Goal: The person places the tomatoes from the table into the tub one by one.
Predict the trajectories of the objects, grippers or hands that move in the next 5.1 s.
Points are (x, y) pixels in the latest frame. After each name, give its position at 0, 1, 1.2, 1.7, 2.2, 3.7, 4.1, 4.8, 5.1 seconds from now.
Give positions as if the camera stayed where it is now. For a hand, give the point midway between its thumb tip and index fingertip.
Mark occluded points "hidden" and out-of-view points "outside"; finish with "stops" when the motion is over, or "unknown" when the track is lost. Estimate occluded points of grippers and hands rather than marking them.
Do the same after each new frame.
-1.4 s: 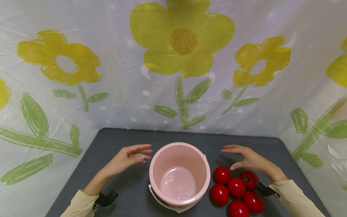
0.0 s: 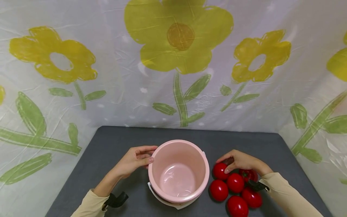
pink plastic tub: (178, 173) (180, 170) (180, 168) (181, 165) stops
red tomato: (221, 171) (222, 155) (222, 149) (213, 139) (191, 144) (167, 172) (170, 181) stops
right hand: (217, 167) (218, 150) (219, 145) (209, 135) (186, 137) (164, 162) (164, 164) (167, 154) (176, 149)

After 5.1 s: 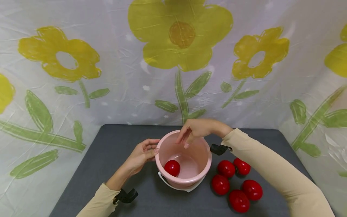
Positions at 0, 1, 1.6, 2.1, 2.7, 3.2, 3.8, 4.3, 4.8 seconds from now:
red tomato: (242, 167) (242, 167) (242, 166) (243, 167) (245, 150) (237, 141) (217, 133) (199, 134) (184, 140)
right hand: (178, 144) (231, 150) (235, 162) (235, 162) (237, 146) (229, 138) (209, 131) (190, 132) (175, 139)

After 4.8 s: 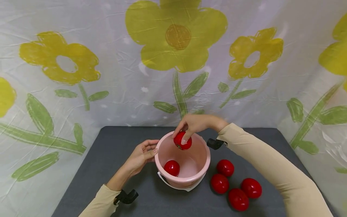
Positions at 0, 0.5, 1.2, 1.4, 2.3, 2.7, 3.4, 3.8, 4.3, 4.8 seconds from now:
red tomato: (183, 140) (179, 151) (182, 158) (183, 159) (191, 164) stops
right hand: (174, 139) (171, 151) (172, 159) (173, 160) (172, 157) (173, 146) (200, 135) (213, 144) (220, 160) (221, 164)

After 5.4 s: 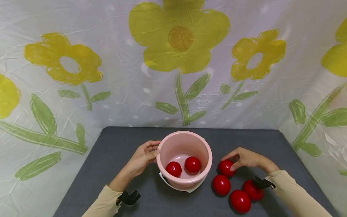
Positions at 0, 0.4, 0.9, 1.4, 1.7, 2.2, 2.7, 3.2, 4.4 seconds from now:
red tomato: (226, 168) (229, 160) (230, 150) (224, 139) (215, 137) (198, 138) (183, 144) (179, 151) (179, 158)
right hand: (223, 164) (225, 156) (226, 146) (219, 136) (210, 134) (192, 134) (178, 139) (173, 149) (172, 153)

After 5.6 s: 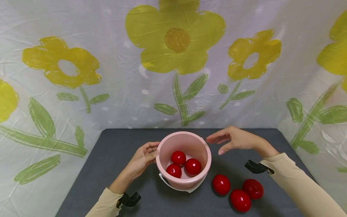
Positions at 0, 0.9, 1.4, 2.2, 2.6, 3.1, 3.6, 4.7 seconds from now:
red tomato: (221, 184) (221, 184) (221, 184) (221, 185) (226, 172) (229, 153) (222, 142) (180, 146)
right hand: (209, 146) (218, 177) (217, 179) (218, 179) (222, 166) (225, 149) (218, 138) (175, 141)

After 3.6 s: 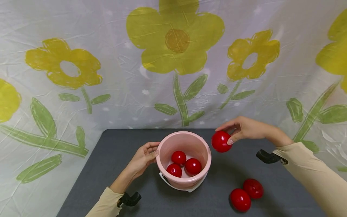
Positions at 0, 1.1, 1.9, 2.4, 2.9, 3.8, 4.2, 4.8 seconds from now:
red tomato: (222, 141) (180, 145) (186, 174) stops
right hand: (218, 137) (176, 140) (169, 150) (171, 144) (192, 139) (237, 165) (247, 177) (248, 183)

